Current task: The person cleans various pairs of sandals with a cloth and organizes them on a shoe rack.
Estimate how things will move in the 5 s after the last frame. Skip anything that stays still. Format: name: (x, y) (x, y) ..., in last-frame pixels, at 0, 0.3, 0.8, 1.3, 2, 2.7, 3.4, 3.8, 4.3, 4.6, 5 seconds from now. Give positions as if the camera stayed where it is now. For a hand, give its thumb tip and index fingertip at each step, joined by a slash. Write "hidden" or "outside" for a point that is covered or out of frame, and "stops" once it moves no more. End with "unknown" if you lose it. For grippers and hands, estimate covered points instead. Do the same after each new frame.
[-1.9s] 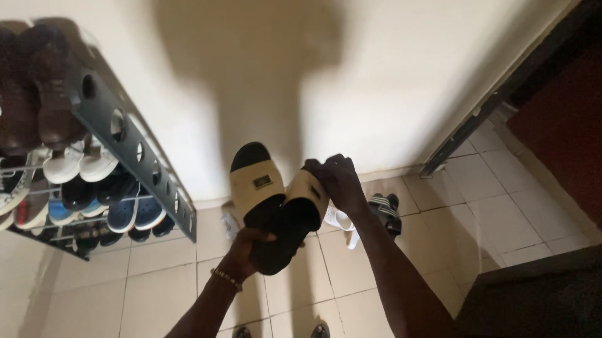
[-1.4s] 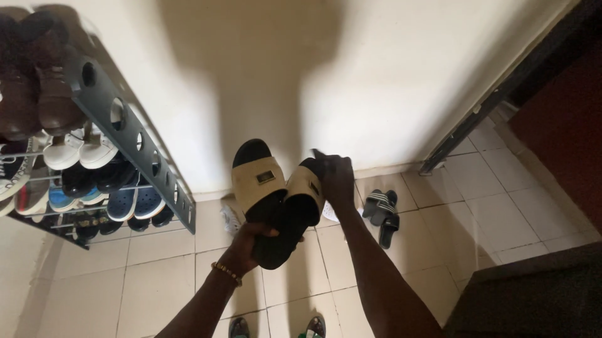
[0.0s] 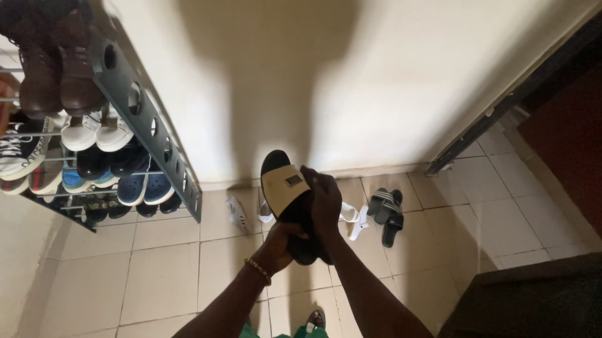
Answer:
black slide sandal with beige strap: (290, 203) (278, 205) (283, 201) (292, 183) (292, 196) (311, 216) (308, 208) (300, 217) (307, 209) (303, 215) (277, 183)
black slide sandal with beige strap: (318, 239) (305, 207) (312, 192) (316, 185) (328, 208) (340, 229) (327, 224) (317, 231) (322, 226) (333, 229) (305, 197)
brown cleaning cloth: (312, 186) (311, 189) (328, 188) (329, 170) (301, 158) (323, 151) (321, 143) (280, 167) (319, 145) (300, 147) (311, 163)
left hand: (302, 235)/(302, 221) (301, 231)/(307, 222) (304, 226)/(314, 215) (307, 209)/(308, 202) (312, 226)/(312, 225) (308, 253)/(318, 239) (290, 249)/(302, 230) (295, 243)/(298, 235) (292, 247)/(298, 233) (298, 257)/(302, 246) (293, 211)/(296, 204)
right hand: (310, 179)/(309, 177) (324, 182)/(320, 175) (331, 185)/(326, 175) (325, 165)/(328, 156) (294, 157)/(300, 165) (318, 150)/(318, 151) (325, 142)/(325, 146) (285, 171)/(290, 167) (303, 157)/(316, 156) (300, 151)/(311, 152) (312, 153)/(312, 154)

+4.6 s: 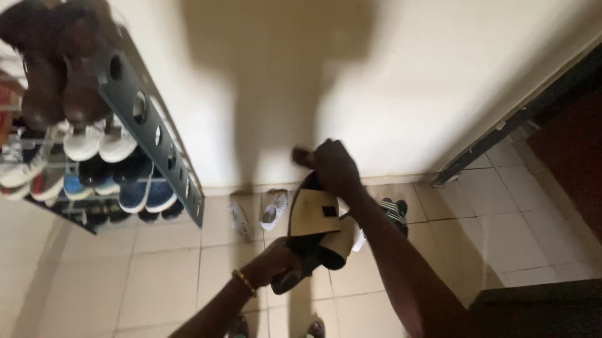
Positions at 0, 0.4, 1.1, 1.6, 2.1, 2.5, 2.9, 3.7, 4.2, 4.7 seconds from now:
black slide sandal with beige strap: (309, 228) (284, 195) (240, 195) (234, 202) (194, 186) (197, 185) (216, 191) (172, 205) (148, 215) (113, 229)
black slide sandal with beige strap: (338, 244) (311, 210) (284, 199) (276, 211) (236, 195) (242, 184) (268, 186) (214, 192) (189, 196) (157, 209)
brown cleaning cloth: (309, 158) (319, 176) (254, 203) (241, 215) (254, 229) (237, 257) (284, 219) (246, 196) (220, 222) (200, 251)
left hand: (301, 271)/(306, 260) (299, 224)/(302, 216) (264, 223)/(269, 224) (243, 225)/(256, 226) (223, 210)/(233, 209) (223, 191)/(236, 197) (233, 194)/(242, 204) (186, 216)/(198, 208) (150, 231)/(168, 219) (136, 236)/(146, 229)
right hand: (308, 162)/(320, 163) (320, 166)/(320, 167) (243, 214)/(246, 211) (227, 242)/(234, 231) (257, 221)/(252, 212) (237, 237)/(236, 220) (288, 180)/(283, 177) (242, 200)/(232, 185) (196, 255)/(167, 227) (183, 239)/(184, 238)

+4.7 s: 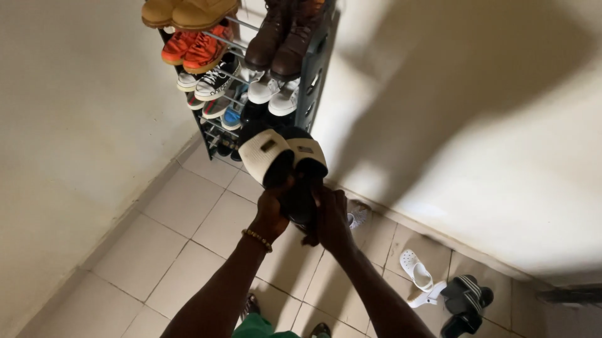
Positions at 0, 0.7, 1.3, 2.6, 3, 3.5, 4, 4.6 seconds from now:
black slide sandal with beige strap: (272, 165) (255, 193) (251, 191) (229, 192) (199, 183) (155, 184) (165, 186) (138, 181)
black slide sandal with beige strap: (307, 169) (288, 193) (259, 210) (263, 184) (233, 168) (190, 171) (200, 175) (173, 180)
brown cleaning cloth: (313, 221) (300, 159) (285, 146) (283, 148) (265, 178) (245, 219) (252, 235) (211, 235)
left hand: (285, 181)/(288, 179) (254, 231)/(257, 209) (236, 216)/(241, 214) (238, 222)/(239, 209) (220, 205)/(223, 193) (180, 194)/(181, 185) (181, 209)/(185, 203) (149, 215)/(154, 213)
right hand: (307, 203)/(307, 203) (289, 143)/(294, 151) (249, 147)/(253, 148) (269, 140)/(273, 139) (249, 151)/(251, 162) (205, 174)/(212, 168) (177, 207)/(184, 186) (112, 208)/(139, 196)

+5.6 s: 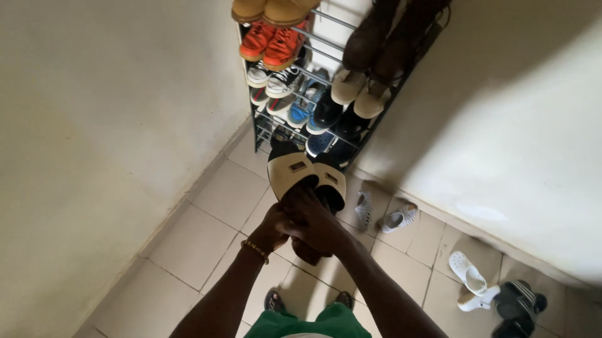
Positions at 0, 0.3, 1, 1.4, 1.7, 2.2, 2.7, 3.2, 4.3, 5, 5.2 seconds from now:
black slide sandal with beige strap: (294, 184) (319, 185) (371, 206) (310, 193) (266, 182) (248, 172) (246, 136) (219, 127) (252, 133) (241, 158) (246, 158)
black slide sandal with beige strap: (328, 191) (351, 194) (406, 225) (346, 209) (297, 201) (266, 194) (282, 171) (253, 166) (211, 188) (230, 196) (248, 185)
brown cleaning cloth: (309, 248) (345, 259) (399, 248) stops
left hand: (293, 218)/(296, 214) (329, 212)/(326, 204) (371, 230)/(371, 223) (306, 220)/(306, 209) (251, 201)/(259, 198) (229, 189)/(242, 180) (231, 149)/(244, 144) (192, 121)/(206, 127) (228, 121)/(234, 112) (233, 162)/(232, 146) (232, 164)/(236, 150)
right hand: (296, 231)/(286, 221) (371, 229)/(367, 229) (443, 204)/(435, 207) (369, 177)/(366, 170) (321, 165)/(320, 161) (287, 155)/(287, 153) (292, 131)/(298, 130) (264, 122)/(269, 123) (244, 148)/(251, 150) (268, 181)/(267, 182) (282, 185)/(274, 189)

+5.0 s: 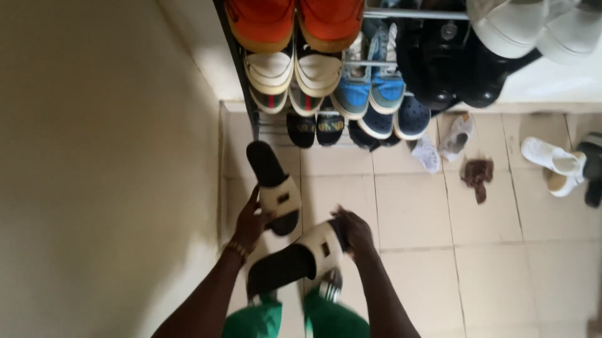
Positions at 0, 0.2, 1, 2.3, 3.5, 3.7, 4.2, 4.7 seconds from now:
black slide sandal with beige strap: (275, 190) (275, 181) (295, 151) (284, 148) (283, 134) (285, 135) (281, 140) (277, 146)
black slide sandal with beige strap: (303, 258) (304, 222) (335, 171) (286, 162) (294, 176) (301, 171) (299, 158) (300, 151)
left hand: (278, 210)/(258, 184) (270, 206)/(259, 181) (291, 165)/(284, 150) (274, 166)/(270, 152) (300, 164)/(297, 155) (290, 157)/(291, 159) (286, 156)/(285, 159) (322, 187)/(323, 176)
right hand: (341, 211)/(337, 211) (355, 202)/(346, 211) (365, 180)/(362, 178) (300, 150)/(299, 147) (311, 170)/(313, 163) (318, 157)/(320, 150) (312, 146)/(321, 142) (331, 166)/(333, 166)

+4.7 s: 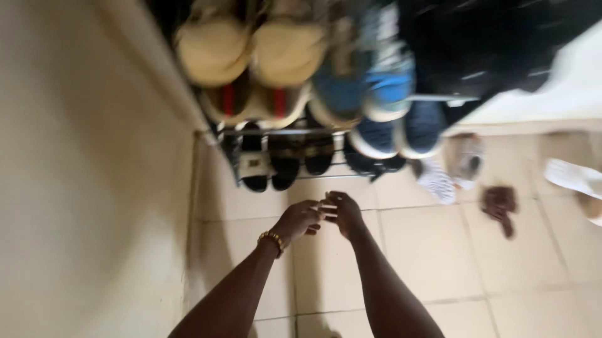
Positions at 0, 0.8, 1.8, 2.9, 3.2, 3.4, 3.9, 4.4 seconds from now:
brown cleaning cloth: (499, 206) (499, 206) (499, 206) (499, 206) (499, 206) (499, 206) (499, 206) (549, 179)
left hand: (318, 218)/(318, 204) outside outside outside outside (590, 178)/(576, 173) (500, 201)/(500, 203) (554, 191)/(529, 173)
right hand: (326, 192)/(329, 191) outside outside outside outside (583, 168)/(569, 167) (494, 202)/(484, 199) (546, 178)/(536, 181)

